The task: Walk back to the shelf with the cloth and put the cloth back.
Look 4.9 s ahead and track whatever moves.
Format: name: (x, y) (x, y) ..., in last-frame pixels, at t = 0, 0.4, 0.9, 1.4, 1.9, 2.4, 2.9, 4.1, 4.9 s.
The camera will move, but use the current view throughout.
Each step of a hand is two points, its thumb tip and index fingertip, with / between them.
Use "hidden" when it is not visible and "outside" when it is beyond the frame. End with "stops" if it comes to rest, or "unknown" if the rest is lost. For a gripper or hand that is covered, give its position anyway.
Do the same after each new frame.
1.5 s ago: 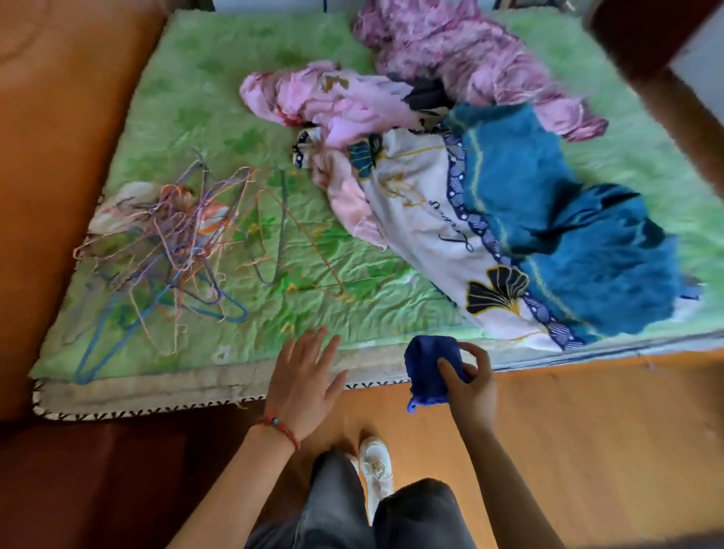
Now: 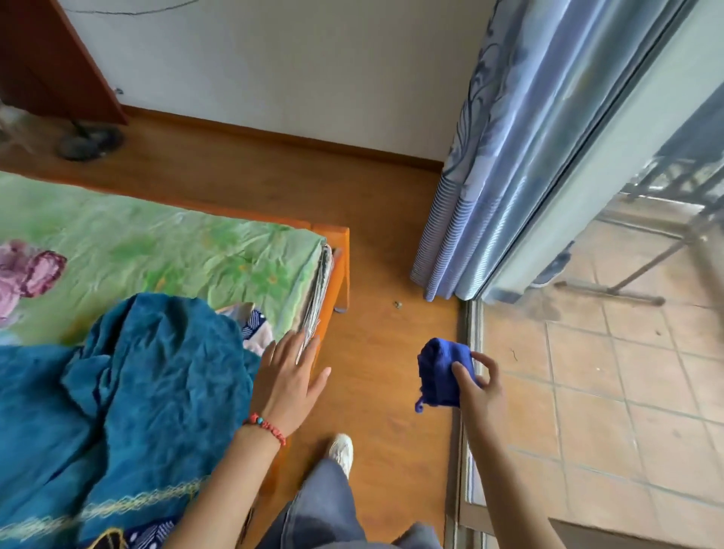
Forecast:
folded blue cloth: (443, 371) (434, 238) (430, 133) (391, 79) (297, 58) (229, 36) (146, 31) outside outside
left hand: (328, 354)/(313, 348) (342, 225)/(333, 220) (362, 136)/(351, 140) (332, 86)/(321, 97) (257, 67)/(249, 90) (200, 55)/(190, 70) (114, 49)/(104, 63) outside outside
right hand: (453, 365)/(463, 354) (445, 233)/(454, 227) (437, 127)/(443, 121) (395, 73)/(398, 66) (296, 53)/(295, 46) (226, 30)/(224, 26) (143, 25)/(141, 21) outside outside

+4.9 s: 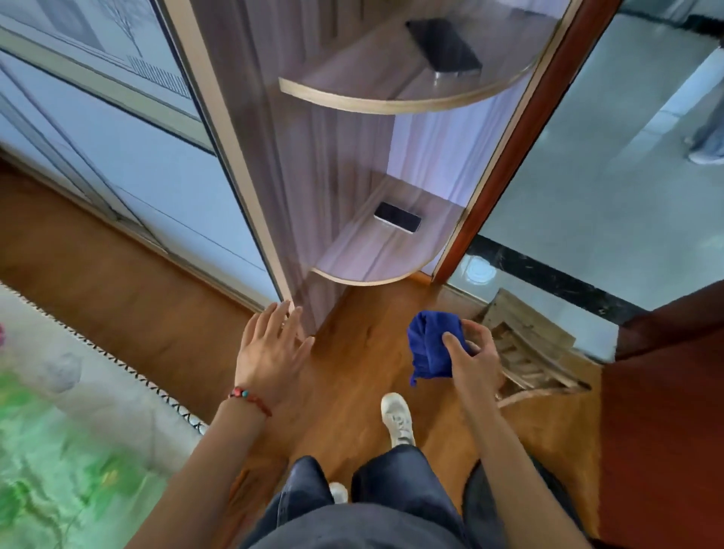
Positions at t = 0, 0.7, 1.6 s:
folded blue cloth: (434, 344) (397, 269) (375, 261)
left hand: (309, 336)/(296, 316) (329, 281)/(312, 281) (314, 301)/(298, 293)
right hand: (445, 334)/(457, 320) (402, 261)/(404, 253) (376, 255)/(381, 249)

